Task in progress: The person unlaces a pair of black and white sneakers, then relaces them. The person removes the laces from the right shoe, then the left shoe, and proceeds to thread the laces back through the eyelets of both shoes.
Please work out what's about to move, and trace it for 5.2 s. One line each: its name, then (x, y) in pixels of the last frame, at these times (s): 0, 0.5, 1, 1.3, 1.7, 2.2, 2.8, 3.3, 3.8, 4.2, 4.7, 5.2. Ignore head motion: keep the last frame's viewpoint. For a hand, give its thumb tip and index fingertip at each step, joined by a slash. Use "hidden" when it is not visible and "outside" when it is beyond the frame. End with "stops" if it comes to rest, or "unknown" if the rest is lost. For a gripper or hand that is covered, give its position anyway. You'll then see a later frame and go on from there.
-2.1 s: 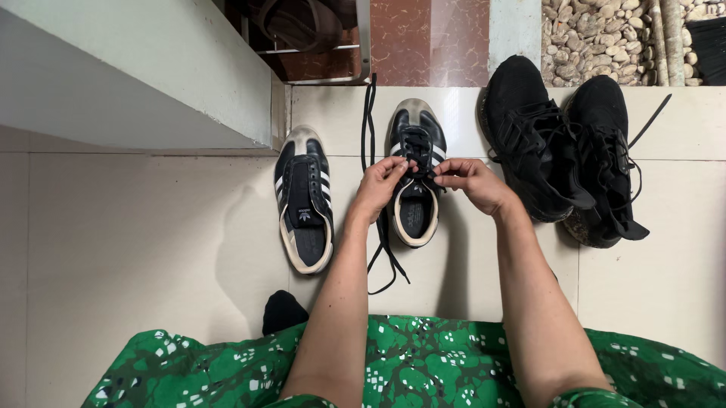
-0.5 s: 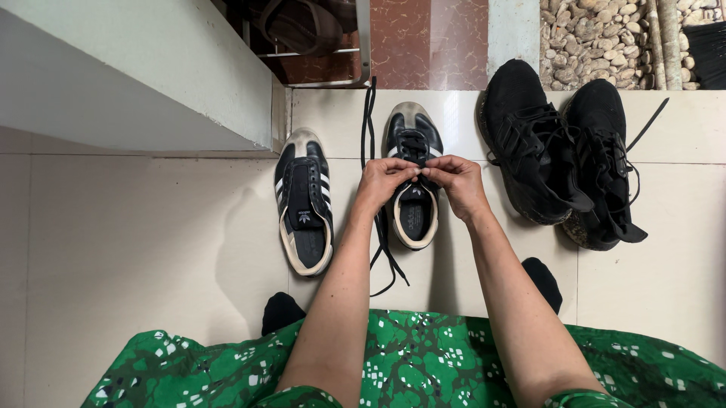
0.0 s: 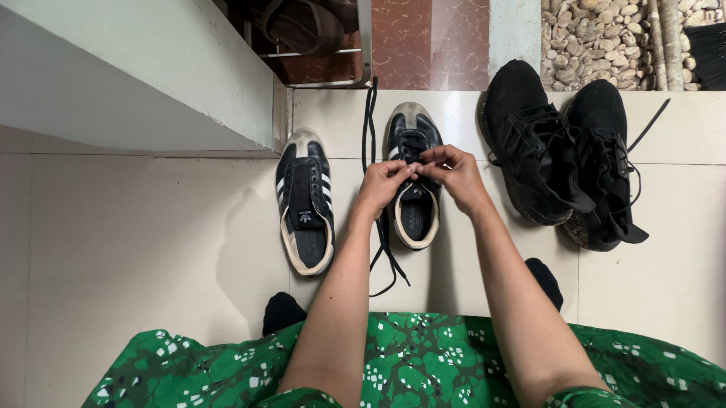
left hand: (413, 167)/(418, 168) (414, 168)/(418, 165) (409, 164)/(413, 166) (407, 164)/(411, 163) (406, 171)/(409, 168) (407, 180)/(409, 169) (408, 177)/(410, 168) (401, 172)/(402, 165) (401, 168)/(397, 165) (402, 170)/(397, 168) (395, 170)/(389, 172) (395, 198)/(391, 180)
right hand: (423, 167)/(422, 157) (421, 172)/(418, 168) (424, 163)/(422, 158) (421, 171)/(421, 165) (414, 181)/(412, 171) (409, 183)/(413, 171) (413, 179)/(406, 167) (411, 170)/(408, 163) (413, 162)/(411, 167) (415, 159)/(421, 164) (423, 156)/(426, 165) (422, 206)/(459, 168)

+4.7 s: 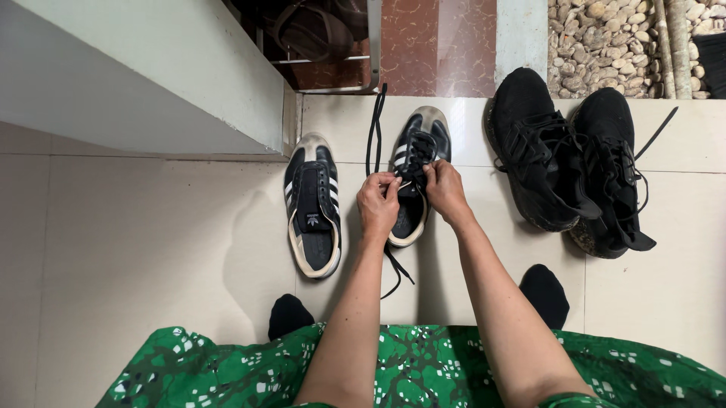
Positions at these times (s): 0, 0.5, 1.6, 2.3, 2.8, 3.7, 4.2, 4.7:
black and white striped sneaker: (417, 176) (422, 177) (450, 135) stops
black shoelace: (372, 167) (372, 167) (372, 167) (379, 202) (404, 170) (381, 154) (368, 136) (357, 159)
left hand: (399, 178)/(393, 179) (398, 205)/(394, 188) (374, 192)/(370, 189) (388, 174)/(389, 177) (405, 171)/(418, 183) (381, 127)/(397, 126) (376, 96)/(390, 86) (340, 123)/(346, 114)
right hand: (427, 164)/(429, 173) (425, 214)/(462, 176) (466, 156)/(478, 132) (398, 199)/(395, 183) (447, 33)/(425, 54) (399, 151)/(401, 153) (384, 172)/(386, 170) (441, 195)/(440, 199)

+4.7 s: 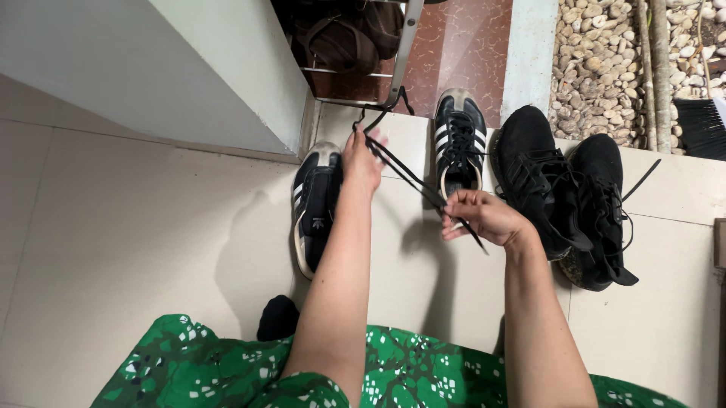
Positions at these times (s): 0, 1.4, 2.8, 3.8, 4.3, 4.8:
black and white striped sneaker: (316, 209) (316, 209) (316, 209) (316, 209) (320, 218) (402, 215)
black shoelace: (388, 156) (395, 145) (389, 133) (394, 151) (443, 144) (577, 61)
left hand: (360, 131)/(365, 124) (415, 150)/(430, 157) (394, 135)/(408, 128) (405, 37)/(415, 50) (314, 218)/(297, 198) (390, 209)/(380, 200)
right hand: (449, 205)/(448, 210) (424, 165)/(420, 167) (419, 178)/(412, 184) (392, 275)/(392, 275) (536, 103)/(529, 98) outside

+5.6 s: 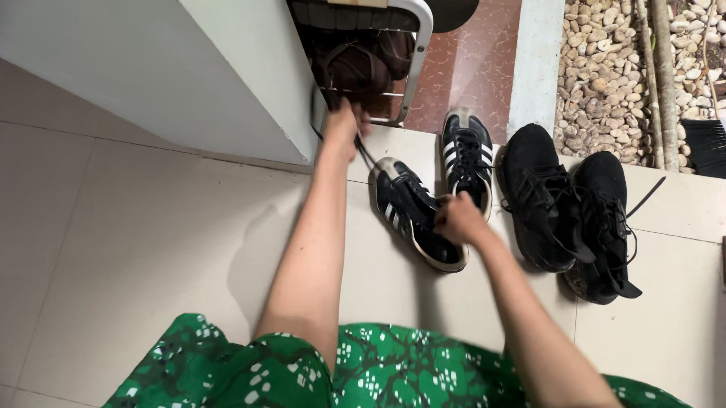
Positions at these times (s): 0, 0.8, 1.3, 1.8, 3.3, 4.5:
black and white striped sneaker: (416, 215) (410, 220) (415, 214) (416, 203) (407, 197) (407, 197)
black shoelace: (365, 155) (442, 114) (434, 140) (438, 133) stops
left hand: (346, 92)/(362, 104) (403, 196)/(396, 192) (425, 200)/(422, 212) (409, 184)/(418, 188) (402, 185)/(412, 182) (412, 182)/(425, 179)
right hand: (440, 229)/(436, 221) (559, 104)/(558, 107) (460, 147)/(461, 148) (462, 161)/(468, 163) (433, 165)/(437, 160) (424, 167)/(430, 169)

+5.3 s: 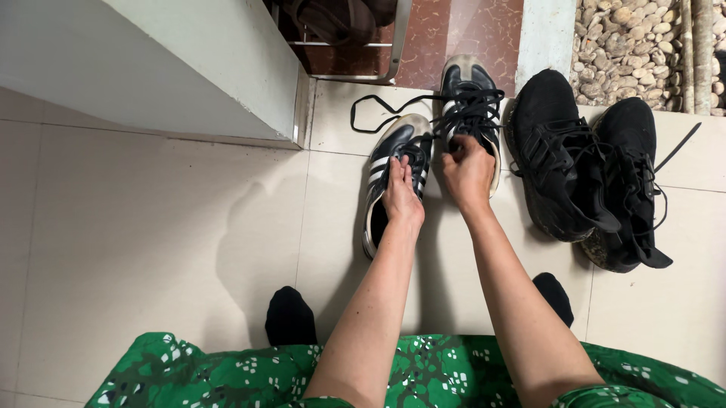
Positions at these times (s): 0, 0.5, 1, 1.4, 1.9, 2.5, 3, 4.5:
black shoelace: (429, 102) (429, 100) (426, 99) (434, 99) (434, 99) (442, 101) (431, 100) (446, 94)
left hand: (393, 161)/(400, 158) (396, 162)/(407, 157) (395, 164)/(405, 155) (399, 166)/(405, 158) (391, 164)/(393, 168) (385, 158)/(395, 164) (411, 156)/(426, 138) (431, 94)/(432, 91)
right hand: (445, 154)/(456, 139) (412, 153)/(416, 147) (411, 153)/(409, 149) (405, 144)/(405, 137) (401, 147)/(400, 141) (414, 176)/(419, 164) (445, 161)/(440, 147) (467, 81)/(461, 98)

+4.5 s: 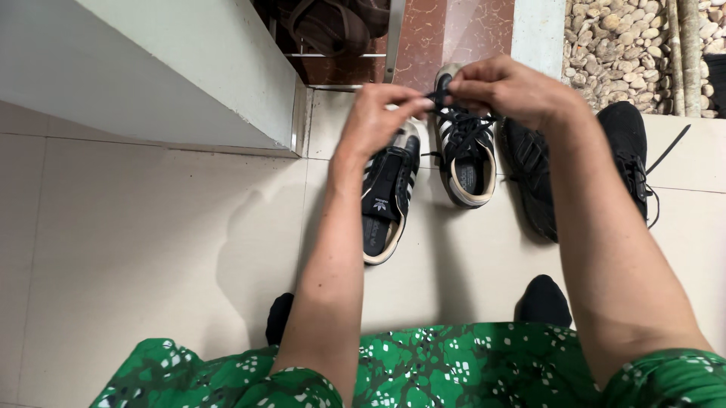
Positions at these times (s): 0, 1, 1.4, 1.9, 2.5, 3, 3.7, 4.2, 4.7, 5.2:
black shoelace: (437, 99) (502, 94) (436, 88) (409, 76) (362, 124) (412, 101) (378, 134) (377, 126) stops
left hand: (423, 99)/(423, 96) (378, 102)/(369, 68) (416, 94)/(414, 95) (336, 73)/(335, 72) (442, 106)/(443, 109) (391, 96)/(391, 106) (406, 178)/(395, 176) (413, 169)/(407, 167) (409, 172)/(407, 162) (408, 172)/(405, 161)
right hand: (456, 85)/(452, 101) (552, 79)/(545, 87) (485, 92)/(480, 106) (586, 102)/(572, 115) (464, 104)/(456, 115) (488, 129)/(481, 134) (466, 93)/(466, 85) (425, 152)/(427, 151) (419, 154)/(421, 152) (418, 154)/(421, 153)

